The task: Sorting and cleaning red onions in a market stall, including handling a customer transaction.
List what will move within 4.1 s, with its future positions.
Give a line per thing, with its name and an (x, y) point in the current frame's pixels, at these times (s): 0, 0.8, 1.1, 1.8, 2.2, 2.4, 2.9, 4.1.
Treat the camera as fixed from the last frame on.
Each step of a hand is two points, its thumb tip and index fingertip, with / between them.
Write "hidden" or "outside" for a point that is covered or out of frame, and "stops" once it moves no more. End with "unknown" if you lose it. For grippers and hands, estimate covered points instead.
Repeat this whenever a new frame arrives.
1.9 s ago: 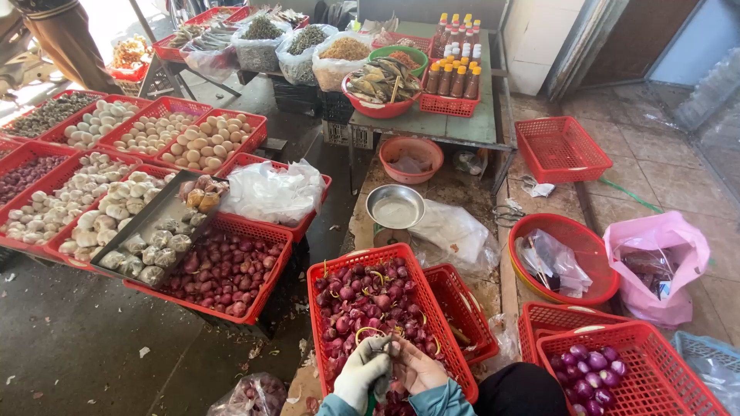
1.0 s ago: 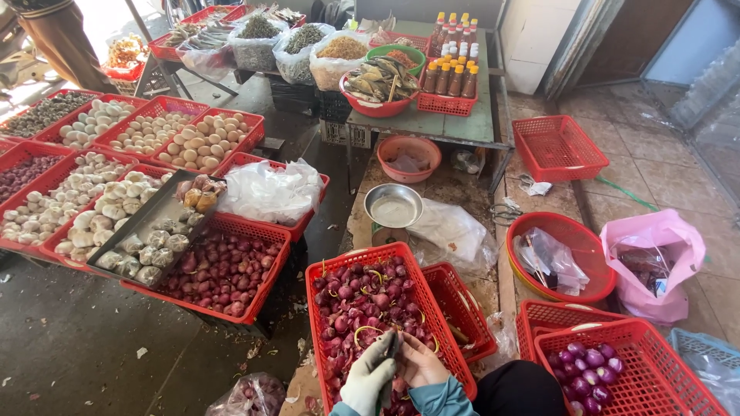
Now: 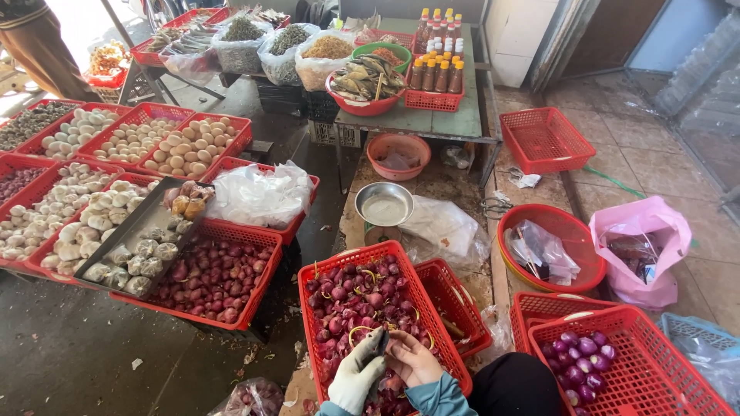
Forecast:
green-handled knife: (375, 356) (366, 355) (357, 365) (358, 343) (354, 344) (359, 347) (372, 352) (371, 357)
small red onion: (388, 344) (397, 350) (514, 341) hidden hidden hidden hidden hidden
small red onion: hidden hidden hidden hidden (388, 279) (379, 313) (379, 337) (383, 344)
left hand: (380, 365)/(380, 331) (371, 356)/(365, 321) (360, 355)/(349, 328) (362, 357)/(355, 334) (358, 357)/(351, 329) (360, 353)/(356, 325) (379, 364)/(374, 333) (373, 353)/(370, 335)
right hand: (395, 346)/(391, 332) (405, 350)/(393, 335) (509, 336)/(505, 315) (389, 272)/(389, 264) (388, 288)/(388, 265) (382, 316)/(379, 302) (388, 336)/(384, 328) (385, 354)/(383, 331)

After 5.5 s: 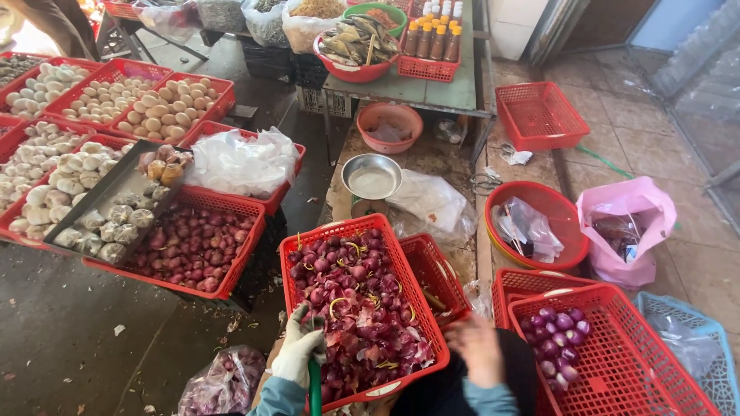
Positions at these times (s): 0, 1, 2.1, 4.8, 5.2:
green-handled knife: (314, 370) (303, 366) (298, 371) hidden hidden
round red colander with plastic bags: (536, 224) (536, 224) (536, 224) (502, 212) (396, 280)
pink banknote: hidden hidden hidden (554, 282) (496, 320)
red rectangular basket of unpeeled onions: (360, 310) (346, 310) (352, 309) (365, 357) (365, 357)
left hand: (318, 338)/(304, 304) (305, 326)/(297, 294) (295, 325)/(288, 293) (380, 277)/(362, 248) (327, 282)/(316, 263)
right hand: (466, 336)/(470, 312) (407, 316)/(403, 305) (349, 366)/(333, 351) (500, 267)/(498, 263) (442, 330)/(439, 324)

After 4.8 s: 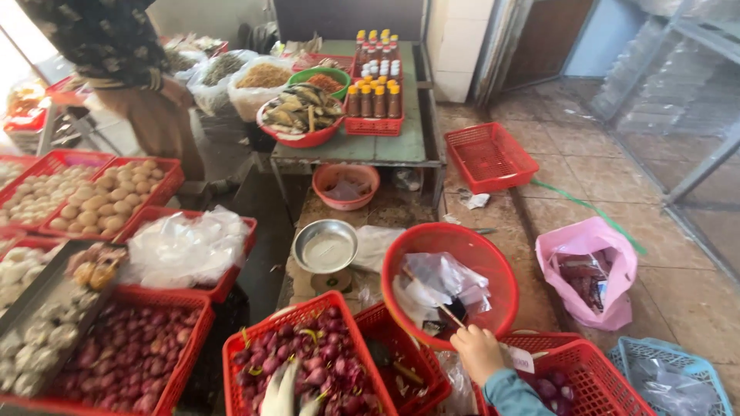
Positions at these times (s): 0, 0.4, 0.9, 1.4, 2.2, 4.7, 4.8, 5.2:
round red colander with plastic bags: (450, 284) (321, 412) outside (203, 348) (149, 373) (483, 278) (493, 279) (505, 260)
round yellow colander: (456, 343) (456, 343) (456, 343) (456, 343) (322, 407) (463, 313) (465, 309) (465, 317)
pink banknote: (517, 358) outside (418, 402) outside outside hidden hidden hidden
left hand: (318, 390)/(295, 354) (251, 410)/(241, 383) (229, 397)/(228, 380) (143, 415)/(129, 406) outside outside/(290, 398) outside/(292, 405) outside
right hand: (458, 347)/(455, 343) outside (412, 413)/(405, 381) (378, 394)/(383, 364) (293, 382)/(293, 368) (500, 309)/(512, 320) (494, 304)/(504, 314) (437, 308)/(441, 300)

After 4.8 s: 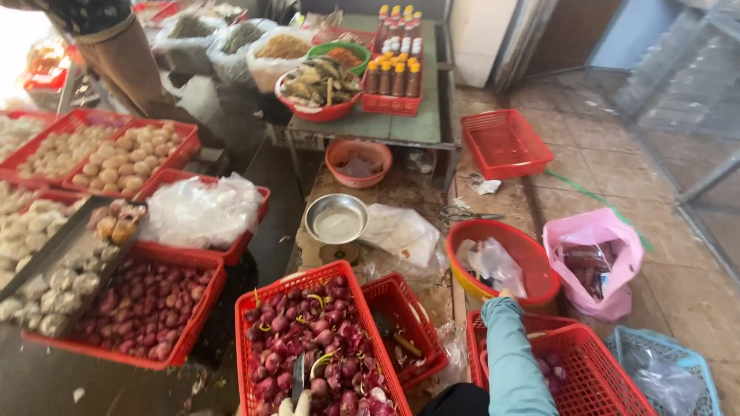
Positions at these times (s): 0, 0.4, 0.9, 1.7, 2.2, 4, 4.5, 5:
green-handled knife: (298, 378) (284, 382) outside outside outside (163, 260) (131, 308) (213, 311)
round red colander with plastic bags: (502, 261) (514, 248) stops
left hand: (306, 400)/(304, 362) (296, 410)/(276, 369) outside/(257, 401) outside/(297, 382) outside/(318, 388) (168, 268)/(170, 252) (181, 267)/(173, 257) (232, 305)/(249, 302)
right hand: (500, 286)/(509, 296) (445, 285)/(449, 277) (298, 349)/(292, 328) (343, 393)/(339, 364) (353, 378)/(332, 378) unknown

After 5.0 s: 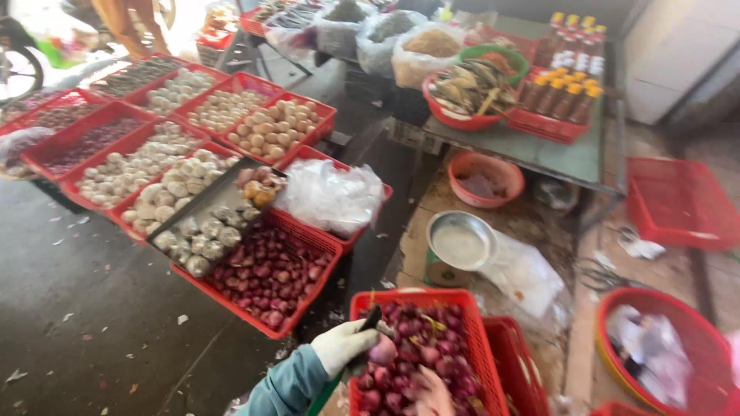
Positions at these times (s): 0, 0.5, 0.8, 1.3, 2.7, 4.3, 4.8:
green-handled knife: (356, 344) outside outside outside outside outside hidden
large red onion: (383, 349) (444, 405) (444, 403) (451, 401) outside outside outside
left hand: (369, 339)/(383, 339) outside/(420, 375) outside/(436, 399) (382, 376)/(391, 369) outside/(451, 401) outside/(450, 400) (417, 409)/(424, 388)
right hand: (406, 403)/(416, 368) (463, 409)/(449, 392) outside/(446, 392) (455, 410)/(456, 390) outside/(471, 397) outside/(462, 410) unknown

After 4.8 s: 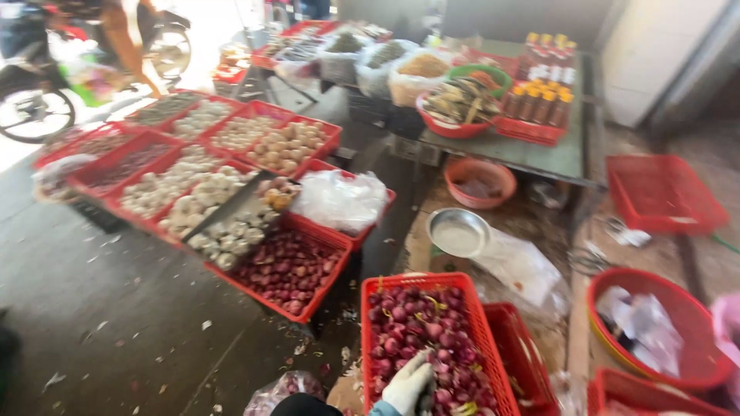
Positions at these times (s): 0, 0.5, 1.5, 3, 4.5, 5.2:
green-handled knife: hidden hidden (464, 404) outside outside (460, 402)
large red onion: (495, 385) (521, 390) (485, 392) (475, 386) (486, 395) (478, 399)
left hand: (426, 367)/(432, 353) (444, 394)/(448, 364) (467, 415)/(471, 381) (452, 393)/(454, 367) (460, 406)/(462, 370) (458, 407)/(463, 372)

